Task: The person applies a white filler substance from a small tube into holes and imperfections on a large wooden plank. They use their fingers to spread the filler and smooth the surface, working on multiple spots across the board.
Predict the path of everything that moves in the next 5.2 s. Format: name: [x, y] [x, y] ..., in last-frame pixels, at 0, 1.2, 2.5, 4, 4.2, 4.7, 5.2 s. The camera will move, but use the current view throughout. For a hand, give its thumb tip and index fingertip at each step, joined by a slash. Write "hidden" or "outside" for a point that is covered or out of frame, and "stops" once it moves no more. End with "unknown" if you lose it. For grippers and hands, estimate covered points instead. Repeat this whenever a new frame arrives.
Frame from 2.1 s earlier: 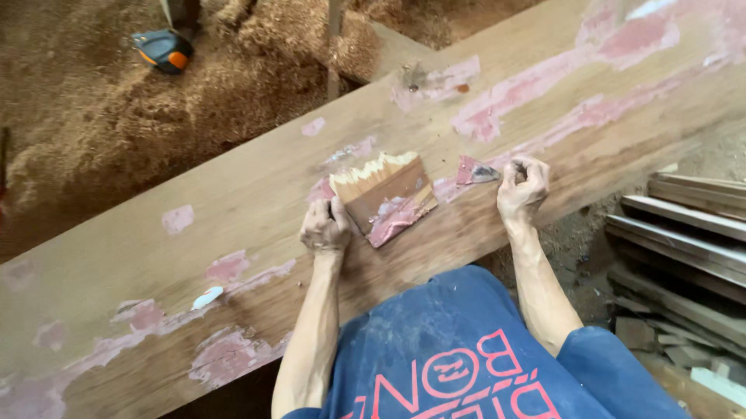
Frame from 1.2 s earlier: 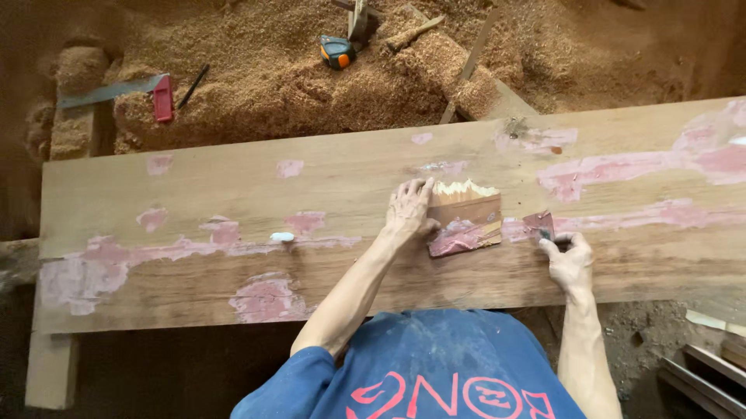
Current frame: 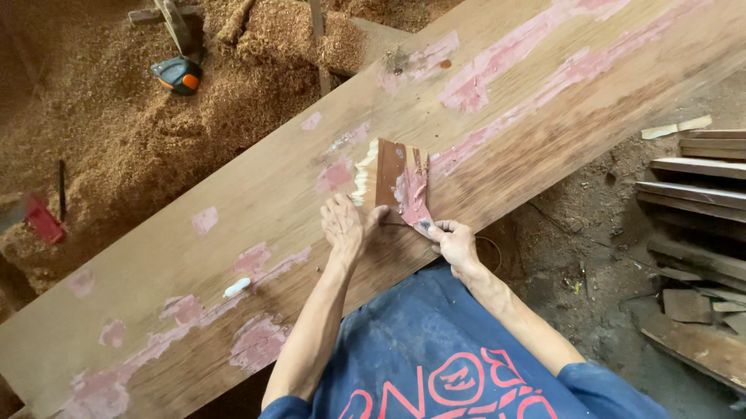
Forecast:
wood scrap palette with pink putty: [393, 182] [375, 192] [269, 204] [219, 404] outside outside outside
small putty scraper: [418, 218] [411, 185] [293, 184] [205, 382] outside outside outside
yellow-handled brush: [237, 20] [237, 20] [237, 20] [175, 316] [185, 393] outside outside
left hand: [384, 210]/[346, 204] [383, 227]/[363, 228] [304, 223]/[306, 222] [255, 366]/[255, 360] [257, 418]/[259, 414] outside outside
right hand: [431, 227]/[429, 228] [422, 190]/[426, 186] [293, 46]/[291, 37] [203, 283]/[205, 290] [214, 349]/[220, 353] outside outside

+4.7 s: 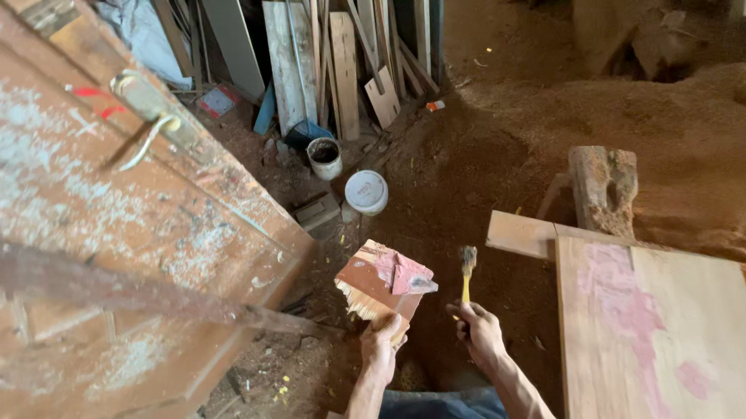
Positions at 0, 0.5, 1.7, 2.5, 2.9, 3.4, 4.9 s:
wood scrap palette with pink putty: [381, 286] [374, 297] [317, 327] outside outside outside hidden
small putty scraper: [413, 278] [400, 279] [329, 294] [264, 404] outside outside hidden
yellow-handled brush: [467, 275] [449, 219] hidden hidden hidden hidden hidden
left hand: [395, 321]/[392, 317] [397, 323]/[391, 319] [365, 325]/[353, 328] [317, 403]/[316, 394] outside outside [497, 221]/[499, 228]
right hand: [464, 308]/[455, 306] [459, 248]/[450, 250] [339, 208]/[350, 212] [297, 382]/[291, 390] outside outside [458, 245]/[458, 249]

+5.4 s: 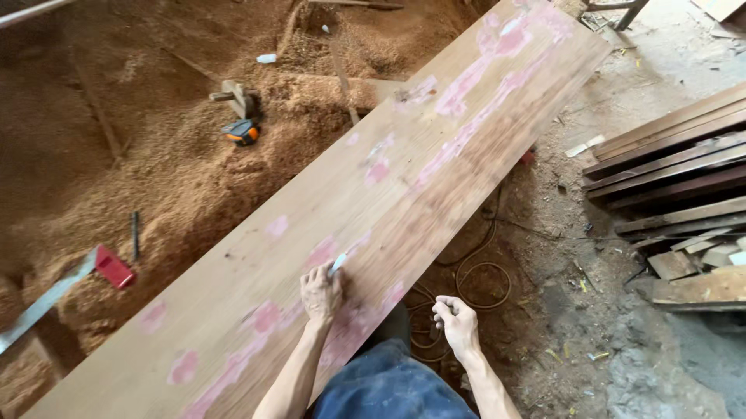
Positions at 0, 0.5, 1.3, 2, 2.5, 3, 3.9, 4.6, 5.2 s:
small white squeeze bottle: [338, 263] [451, 244] [487, 184] [464, 182] [457, 175] [442, 180] [421, 125] [415, 126] [414, 127]
left hand: [340, 269]/[333, 260] [445, 256]/[445, 243] [486, 190]/[482, 183] [453, 181]/[451, 179] [445, 180]/[443, 179] [437, 183]/[428, 181] [424, 183]/[417, 180] stops
right hand: [438, 302]/[436, 297] [457, 238]/[468, 248] [485, 186]/[491, 202] [463, 176]/[457, 178] [463, 164]/[459, 162] [426, 102]/[419, 86] [419, 124]/[417, 121] stops

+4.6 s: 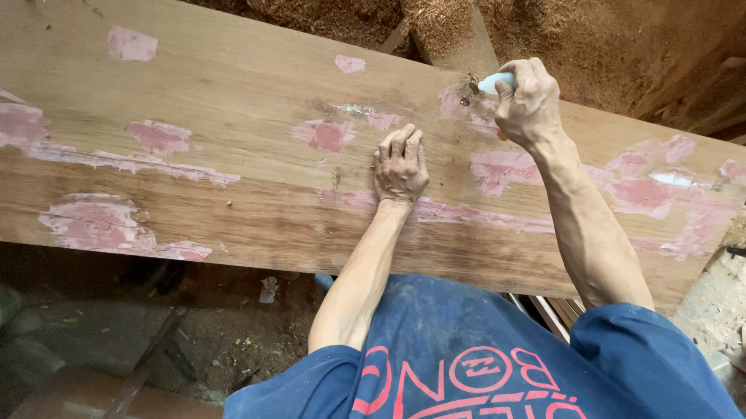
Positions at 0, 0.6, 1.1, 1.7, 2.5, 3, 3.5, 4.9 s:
small white squeeze bottle: [497, 84] [495, 81] [495, 79] [494, 85] [471, 112] hidden hidden hidden
thin wooden strip: [399, 35] [399, 35] [399, 35] [399, 35] [399, 35] [399, 35] [399, 35] outside
left hand: [420, 144]/[418, 132] [421, 143]/[419, 131] [421, 141]/[419, 130] [420, 143]/[419, 130] [420, 140]/[419, 128] [421, 148]/[419, 136] [428, 153]/[429, 142] outside
right hand: [502, 80]/[507, 74] [501, 79]/[504, 71] [496, 78]/[502, 67] [493, 81]/[502, 75] [473, 103]/[467, 102] outside [464, 187]/[466, 199] [503, 213]/[496, 213]

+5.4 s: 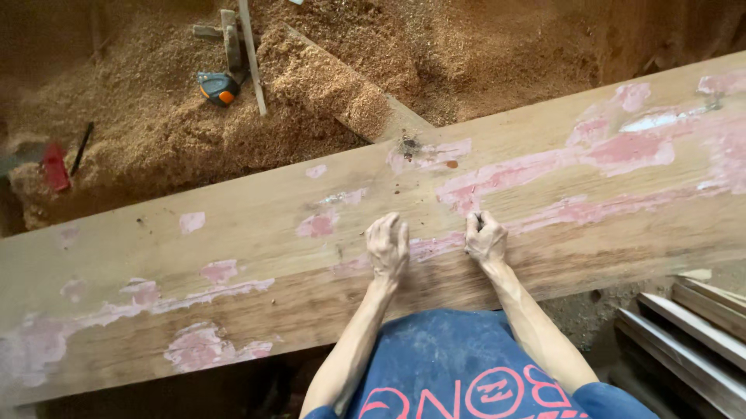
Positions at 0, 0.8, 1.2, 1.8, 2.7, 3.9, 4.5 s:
left hand: [404, 224]/[395, 215] [395, 239]/[385, 234] [391, 240]/[382, 235] [385, 238]/[372, 233] [321, 318]/[303, 340] [310, 310]/[328, 330] [303, 312]/[333, 314]
right hand: [471, 213]/[469, 218] [447, 209]/[453, 208] [442, 216]/[445, 214] [432, 214]/[433, 215] [437, 127]/[453, 124] [429, 110]/[450, 112] [443, 103]/[454, 113]

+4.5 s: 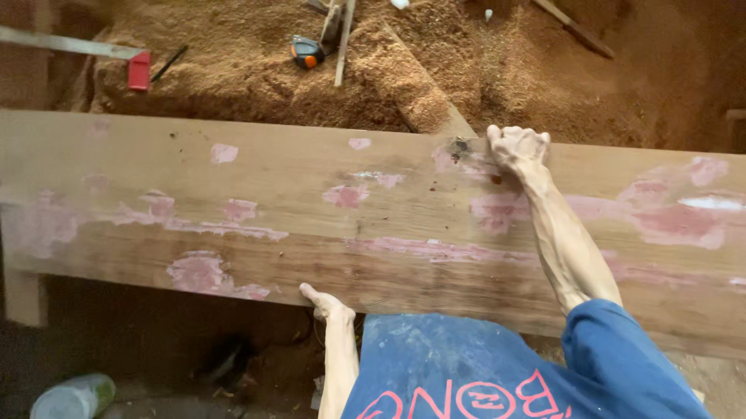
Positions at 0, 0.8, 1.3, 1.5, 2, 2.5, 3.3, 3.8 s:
large wooden plank with pink filler patches: [361, 223] [328, 203] [356, 135] [354, 136] [354, 146] [377, 146] [330, 213] [365, 222]
left hand: [302, 283]/[325, 297] [293, 269]/[328, 266] [273, 185]/[311, 149] [271, 175]/[305, 148] [249, 179]/[262, 186] [197, 83]/[207, 87] [268, 271]/[255, 267] [290, 272]/[302, 268]
right hand: [498, 130]/[503, 144] [624, 111]/[610, 128] [669, 46]/[648, 87] [614, 73]/[600, 114] [588, 77]/[578, 112] [579, 138]/[564, 147] [526, 314]/[509, 292] [517, 319]/[505, 300]

